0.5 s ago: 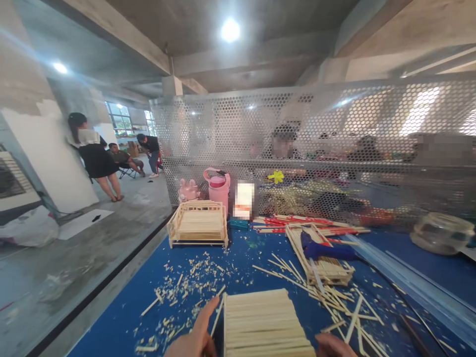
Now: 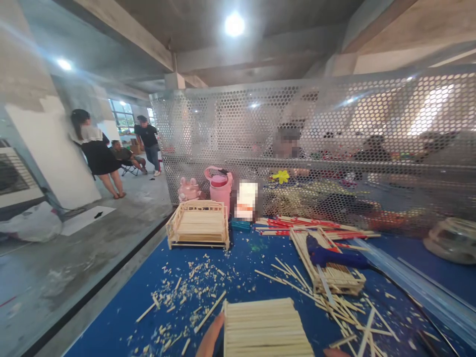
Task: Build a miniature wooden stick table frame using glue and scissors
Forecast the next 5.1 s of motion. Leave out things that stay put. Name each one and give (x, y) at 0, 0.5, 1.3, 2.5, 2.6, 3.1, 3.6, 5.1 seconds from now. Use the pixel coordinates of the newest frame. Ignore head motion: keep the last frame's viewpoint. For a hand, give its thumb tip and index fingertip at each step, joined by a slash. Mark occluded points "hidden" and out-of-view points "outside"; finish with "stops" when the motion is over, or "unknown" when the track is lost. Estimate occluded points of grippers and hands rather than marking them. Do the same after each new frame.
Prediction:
flat-topped wooden stick table frame: hidden (274, 354) (278, 355) outside outside outside outside (279, 346)

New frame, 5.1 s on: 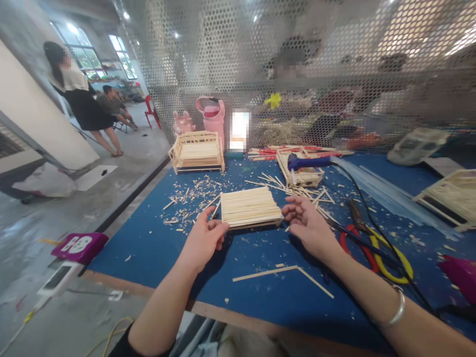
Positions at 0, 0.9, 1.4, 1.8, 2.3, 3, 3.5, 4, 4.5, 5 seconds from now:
blue hot glue gun: (306, 163) (306, 163) (306, 163) (306, 163) (312, 156) (325, 142) (322, 170) (327, 226) (326, 227) (324, 231)
thin wooden stick: (253, 221) (250, 219) (258, 218) hidden hidden hidden (204, 180) (206, 194) (213, 203) (213, 204)
left hand: (230, 221)/(216, 207) (224, 217)/(215, 201) (252, 224)/(254, 219) (251, 222)/(253, 219) (252, 223)/(252, 223) (251, 221)/(252, 223) (205, 193)/(208, 192) (215, 200)/(213, 202) (223, 212)/(221, 209) (223, 212)/(221, 210)
right hand: (289, 226)/(284, 202) (275, 218)/(279, 207) (275, 219)/(279, 206) (316, 180)/(314, 174) unknown

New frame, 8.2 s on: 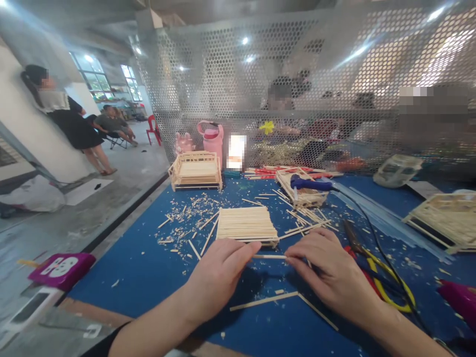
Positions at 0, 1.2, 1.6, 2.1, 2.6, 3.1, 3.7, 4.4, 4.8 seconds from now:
thin wooden stick: (268, 257) (248, 244) (260, 240) (262, 238) (262, 238) (249, 240) stops
left hand: (244, 259)/(261, 243) (217, 223)/(211, 238) (250, 247)/(251, 245) (255, 237)/(257, 242) (256, 240)/(257, 243) (304, 312)/(269, 298) (304, 308)/(262, 290) (330, 330)/(282, 292) (333, 332)/(281, 294)
right hand: (292, 254)/(289, 260) (280, 243)/(277, 244) (295, 236)/(287, 230) (284, 245)/(274, 245) (284, 246)/(274, 246) (288, 243)/(291, 253) (282, 246)/(291, 258) (286, 251)/(292, 260) (287, 251)/(292, 260)

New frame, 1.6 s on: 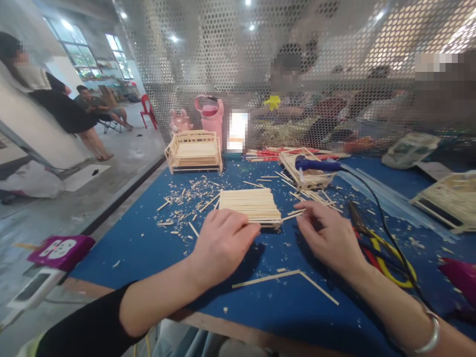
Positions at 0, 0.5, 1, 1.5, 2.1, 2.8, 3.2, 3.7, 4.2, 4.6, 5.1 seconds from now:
flat-topped wooden stick table frame: (249, 207) (251, 206) (250, 206) (249, 209) (249, 209) (249, 209) (249, 209) (249, 209) (247, 211) (243, 215) (247, 220)
thin wooden stick: (262, 221) (264, 220) (264, 220) (250, 222) (250, 222) (250, 222) (250, 222) (250, 222) hidden hidden hidden
left hand: (252, 228)/(252, 226) (257, 219)/(258, 223) (257, 221)/(258, 225) (305, 289)/(270, 277) (306, 286)/(262, 269) (331, 305)/(282, 270) (334, 306)/(281, 272) (226, 177)/(224, 184) (221, 179)/(225, 192) (231, 200)/(227, 198) (237, 207)/(234, 201)
right hand: (298, 217)/(290, 211) (286, 226)/(275, 226) (285, 227)/(275, 228) (291, 224)/(293, 234) (284, 227)/(293, 239) (288, 232)/(294, 241) (288, 232)/(294, 241) (288, 232)/(296, 242) (281, 245)/(272, 241) (265, 225)/(264, 234) (260, 233)/(269, 244)

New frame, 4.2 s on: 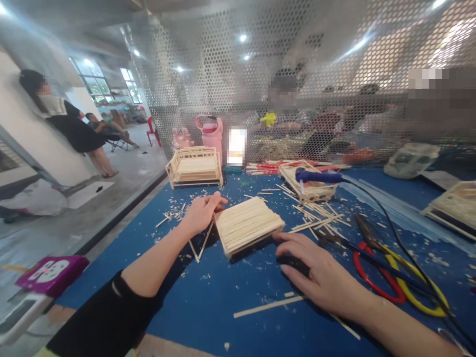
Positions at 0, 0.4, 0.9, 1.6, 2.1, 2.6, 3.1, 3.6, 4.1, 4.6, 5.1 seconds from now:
flat-topped wooden stick table frame: (248, 226) (245, 230) (249, 236) (249, 237) (255, 233) (252, 227) (249, 238) (247, 231) (247, 229) (262, 233) (265, 234)
left hand: (221, 193)/(226, 206) (232, 215)/(228, 213) (238, 222)/(235, 216) (241, 223)/(234, 228) (245, 223)/(244, 211) (245, 229)/(243, 214) (255, 264)/(246, 224) (236, 267)/(238, 239) (216, 241)/(213, 244) (233, 253)/(227, 255) (208, 230)/(201, 236)
right hand: (287, 264)/(277, 260) (268, 242)/(268, 252) (263, 251)/(273, 264) (347, 225)/(371, 256) unknown

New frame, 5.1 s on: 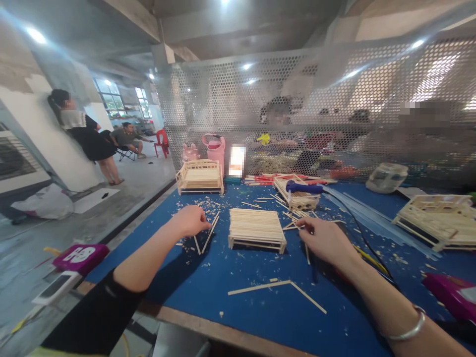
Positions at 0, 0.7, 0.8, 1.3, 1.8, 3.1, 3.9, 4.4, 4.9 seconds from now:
thin wooden stick: (210, 234) (223, 219) (225, 220) (225, 221) (224, 218) (224, 217) (214, 224) (214, 223) (218, 223)
left hand: (211, 227)/(205, 231) (233, 220)/(233, 221) (235, 221)/(234, 219) (235, 226)/(232, 217) (234, 225)/(227, 217) (234, 226)/(233, 213) stops
right hand: (303, 231)/(293, 229) (293, 234)/(287, 234) (293, 234)/(286, 235) (290, 241)/(282, 247) (279, 248)/(287, 257) (282, 248)/(285, 259) (261, 215)/(259, 221) (248, 210)/(244, 212) (237, 208)/(232, 213)

